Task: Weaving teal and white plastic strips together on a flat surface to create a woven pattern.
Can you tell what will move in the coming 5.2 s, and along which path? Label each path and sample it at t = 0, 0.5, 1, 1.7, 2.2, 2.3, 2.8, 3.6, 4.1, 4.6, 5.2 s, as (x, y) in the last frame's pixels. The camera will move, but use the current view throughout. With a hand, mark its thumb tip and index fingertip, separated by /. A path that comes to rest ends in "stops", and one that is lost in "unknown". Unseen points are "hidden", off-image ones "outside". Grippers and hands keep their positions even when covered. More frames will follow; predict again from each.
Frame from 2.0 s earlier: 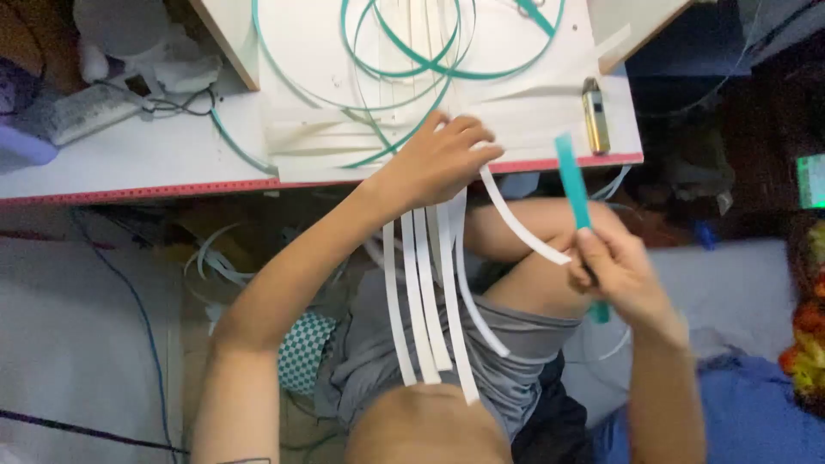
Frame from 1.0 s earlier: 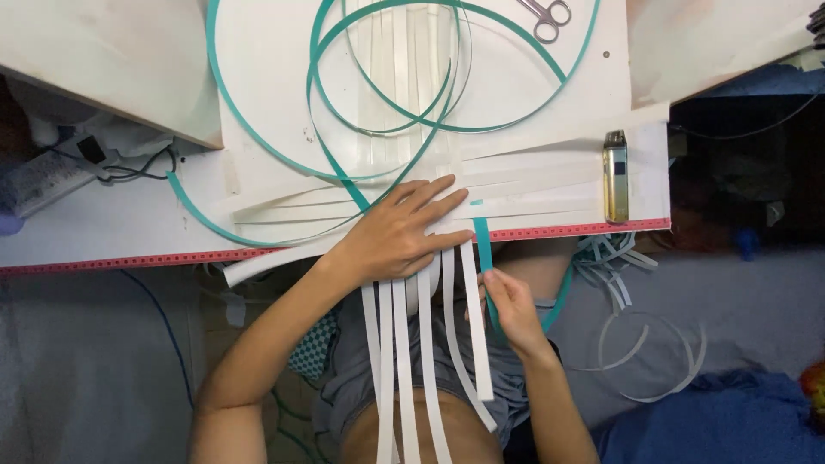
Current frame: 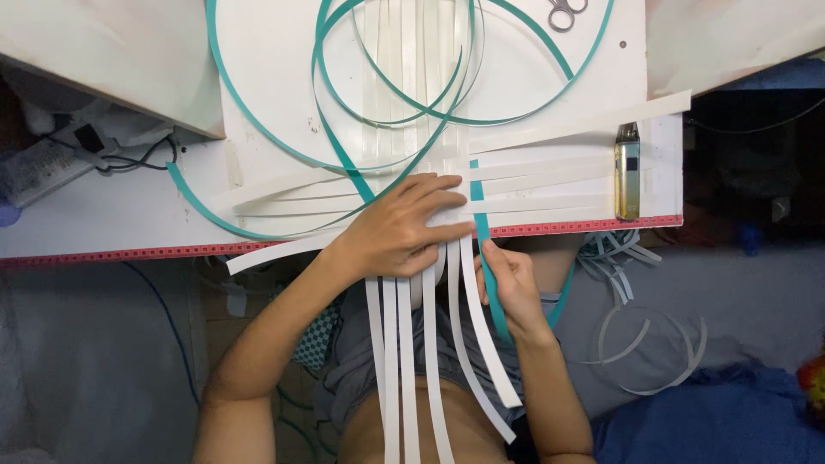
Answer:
teal plastic strip: (500, 325) (492, 320) (486, 312) (490, 313) (510, 355) (504, 350) (511, 353) (491, 312) (491, 304) (486, 290) (488, 283)
left hand: (438, 239)/(474, 231) (439, 237)/(472, 230) (436, 235)/(473, 218) (435, 236)/(468, 230) (437, 233)/(468, 223) (436, 230)/(468, 222) (441, 233)/(470, 220) (441, 225)/(474, 213) (441, 227)/(475, 211) (440, 221)/(475, 196) (448, 218)/(486, 183)
right hand: (486, 242)/(468, 274) (484, 237)/(469, 264) (479, 231)/(467, 260) (484, 243)/(468, 265) (504, 304)/(501, 325) (498, 298)/(493, 321) (515, 294)/(513, 322) (488, 274)/(476, 287) (492, 259)/(482, 275) (485, 253)/(470, 260) (495, 250)/(481, 252)

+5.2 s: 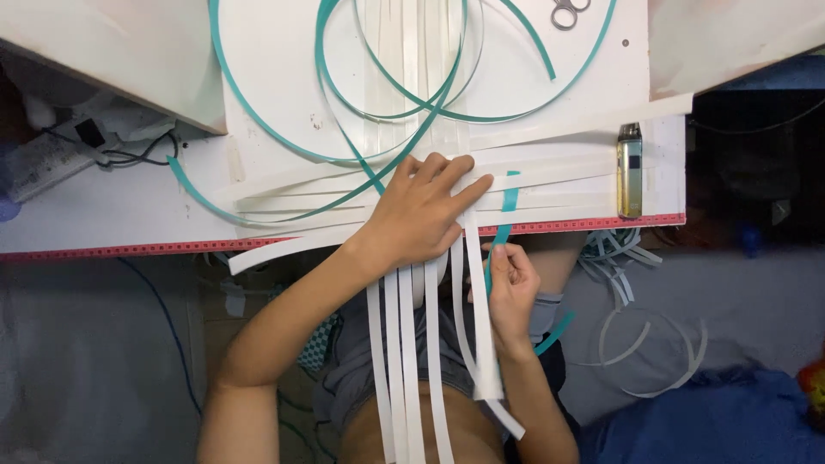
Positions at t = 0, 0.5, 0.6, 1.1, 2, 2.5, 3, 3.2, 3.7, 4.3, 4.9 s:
teal plastic strip: (490, 281) (492, 283) (493, 285) (499, 291) (488, 279) (489, 275) (489, 261) (490, 256) (484, 238) (486, 229) (483, 204)
left hand: (450, 214)/(489, 180) (446, 215)/(482, 181) (449, 210)/(484, 177) (451, 206)/(493, 177) (441, 191)/(469, 161) (437, 189)/(458, 148) (440, 178)/(463, 154) (441, 176)/(461, 154) (448, 181)/(474, 160) (447, 179)/(479, 157) (442, 176)/(476, 157)
right hand: (497, 248)/(483, 250) (500, 248)/(488, 252) (499, 251)/(489, 248) (512, 245)/(508, 237) (487, 234)/(471, 262) (482, 253)/(468, 267) (487, 235)/(469, 260) (498, 261)/(489, 265) (484, 236)/(470, 250) (490, 242)/(475, 262) (481, 253)/(466, 272)

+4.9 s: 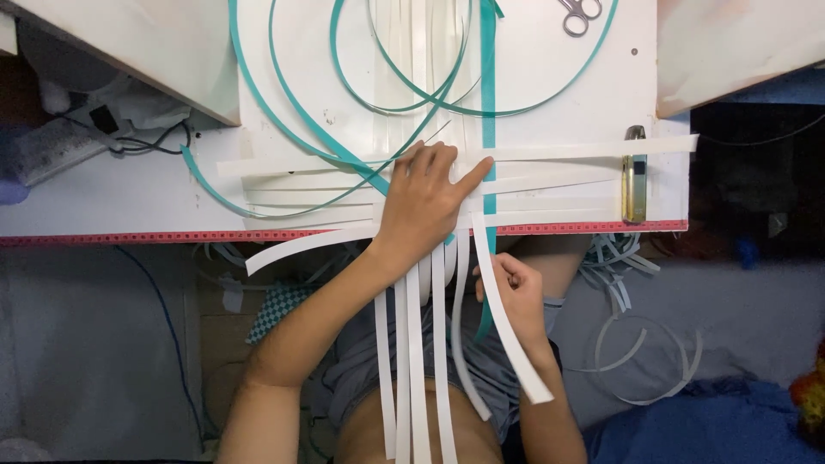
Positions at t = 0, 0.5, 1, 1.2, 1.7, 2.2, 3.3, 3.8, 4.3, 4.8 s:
teal plastic strip: (490, 206) (491, 199) (490, 179) (488, 177) (490, 176) (490, 166) stops
teal plastic strip: (503, 112) (503, 112) (503, 112) (503, 112) (503, 112) (503, 112) (556, 351) (536, 339) (535, 336) (520, 335)
left hand: (452, 176)/(487, 158) (456, 184)/(479, 180) (464, 196)/(485, 197) (466, 196)/(484, 200) (468, 201)/(486, 215) (456, 195)/(480, 203) (594, 235)/(633, 209) (485, 209)/(506, 195) (486, 220)/(499, 214) (480, 206)/(501, 193)
right hand: (488, 253)/(472, 272) (496, 259)/(480, 276) (490, 246)/(477, 264) (494, 246)/(483, 260) (492, 241)/(482, 254) (511, 139)/(508, 128) (534, 370)/(528, 330) (531, 274)/(517, 300) (534, 275)/(523, 307) (514, 256)/(499, 260)

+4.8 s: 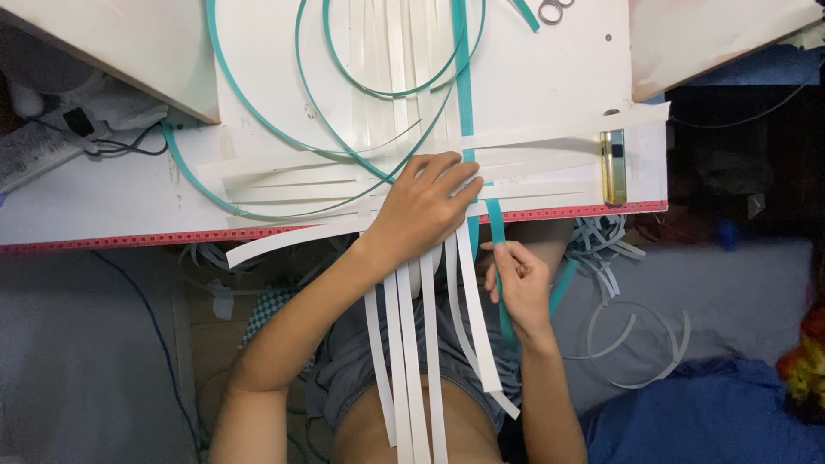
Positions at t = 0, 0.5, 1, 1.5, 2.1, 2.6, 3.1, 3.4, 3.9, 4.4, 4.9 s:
teal plastic strip: (507, 322) (498, 322) (497, 319) (494, 313) (490, 309) (495, 306) (504, 302) (501, 299) (502, 275) (494, 256) (492, 224)
left hand: (461, 196)/(481, 182) (466, 195)/(477, 177) (464, 194)/(480, 171) (462, 193)/(480, 170) (461, 192)/(479, 168) (459, 197)/(483, 143) (454, 197)/(485, 147) (458, 196)/(495, 145) (456, 194)/(495, 142) (460, 184)/(473, 135) (454, 180)/(475, 134)
right hand: (498, 245)/(483, 250) (499, 242)/(481, 251) (494, 233)/(479, 253) (501, 228)/(487, 250) (499, 216)/(482, 234) (493, 216)/(481, 244) (496, 211)/(486, 243) (503, 208)/(488, 243) (501, 260)/(487, 272) (496, 294)/(483, 308) (494, 275)/(483, 285)

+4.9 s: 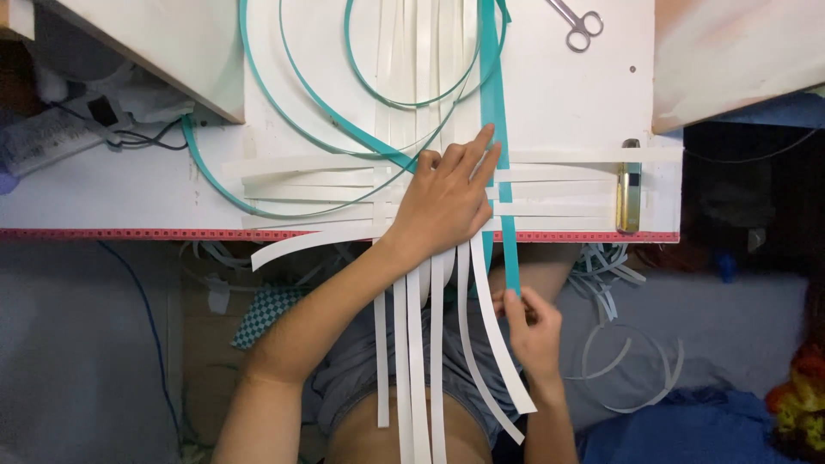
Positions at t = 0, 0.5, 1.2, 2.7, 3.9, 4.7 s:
teal plastic strip: (509, 238) (504, 214) (501, 191) stops
teal plastic strip: (449, 115) (449, 115) (449, 115) (790, 406) (532, 366) (543, 358)
left hand: (477, 192)/(501, 149) (480, 192)/(514, 159) (481, 195)/(506, 157) (495, 192)/(501, 155) (486, 193)/(518, 167) (498, 215)/(518, 199)
right hand: (508, 290)/(495, 298) (500, 259)/(482, 286) (501, 263)/(489, 289) outside (535, 345)/(514, 327) (546, 309)/(536, 303)

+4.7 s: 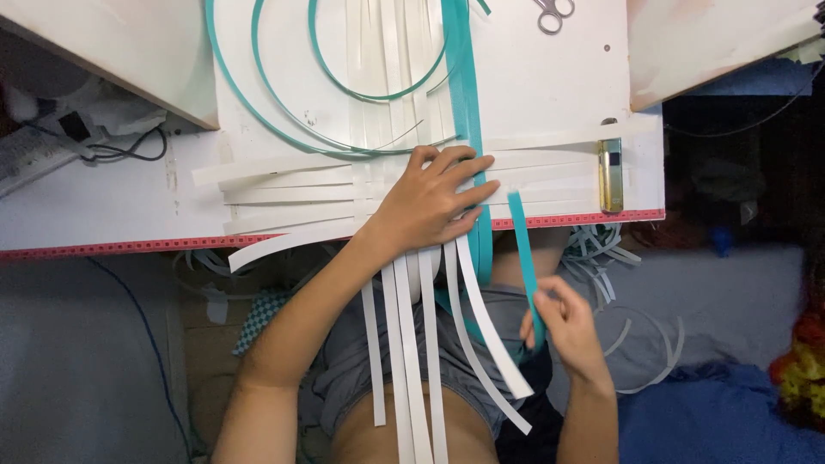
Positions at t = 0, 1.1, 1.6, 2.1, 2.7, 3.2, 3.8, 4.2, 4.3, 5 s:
teal plastic strip: (536, 345) (498, 330) (512, 343) (500, 321) (513, 307) (502, 307) (506, 295) (506, 281) (510, 268) (515, 256)
left hand: (478, 206)/(496, 188) (478, 208)/(496, 201) (480, 204)/(494, 196) (477, 203)/(497, 179) (473, 203)/(495, 172) (468, 198)/(489, 168) (460, 179)/(476, 146) (459, 184)/(485, 147) stops
right hand: (535, 296)/(524, 291) (503, 275)/(505, 259) (518, 286)/(514, 295) (507, 260)/(499, 267) (523, 251)/(516, 253) (505, 235)/(491, 256) (507, 242)/(496, 254) (502, 283)/(493, 284) (509, 272)/(496, 281) (517, 273)/(503, 288)

